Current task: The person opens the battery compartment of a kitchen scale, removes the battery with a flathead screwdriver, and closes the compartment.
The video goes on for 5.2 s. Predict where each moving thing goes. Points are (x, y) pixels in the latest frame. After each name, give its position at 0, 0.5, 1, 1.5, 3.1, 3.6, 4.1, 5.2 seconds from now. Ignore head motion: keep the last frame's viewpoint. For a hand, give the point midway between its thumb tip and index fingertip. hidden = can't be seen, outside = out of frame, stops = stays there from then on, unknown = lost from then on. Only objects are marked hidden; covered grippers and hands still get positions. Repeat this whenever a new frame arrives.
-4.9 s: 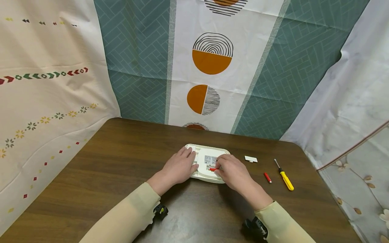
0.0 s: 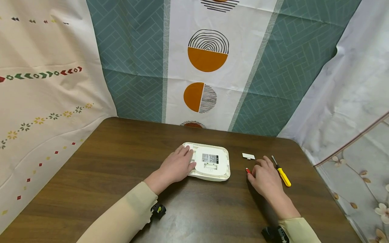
small white battery cover: (249, 156) (249, 156) (249, 156) (249, 156) (248, 156) (248, 156) (246, 155) (235, 157)
right hand: (251, 178) (251, 178) (251, 170) (263, 157) (251, 159) (252, 160) (249, 159) (237, 161)

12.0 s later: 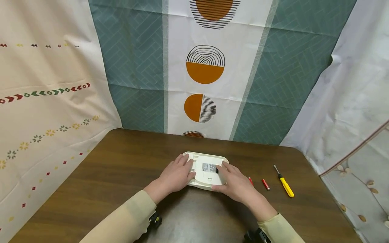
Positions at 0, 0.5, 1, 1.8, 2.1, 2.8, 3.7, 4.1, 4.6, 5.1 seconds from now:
white and pale green kitchen scale: (205, 171) (205, 171) (205, 171) (206, 166) (207, 163) (206, 168) (200, 162) (198, 156) (200, 156) (203, 160)
small white battery cover: (208, 177) (208, 177) (208, 177) (210, 169) hidden hidden hidden hidden hidden hidden
left hand: (192, 168) (194, 173) (194, 177) (195, 172) (194, 163) (195, 154) (184, 148) (179, 146) (179, 149) (184, 159)
right hand: (213, 178) (215, 182) (215, 182) (216, 176) (218, 169) (223, 160) (221, 157) (221, 159) (214, 164) (217, 163)

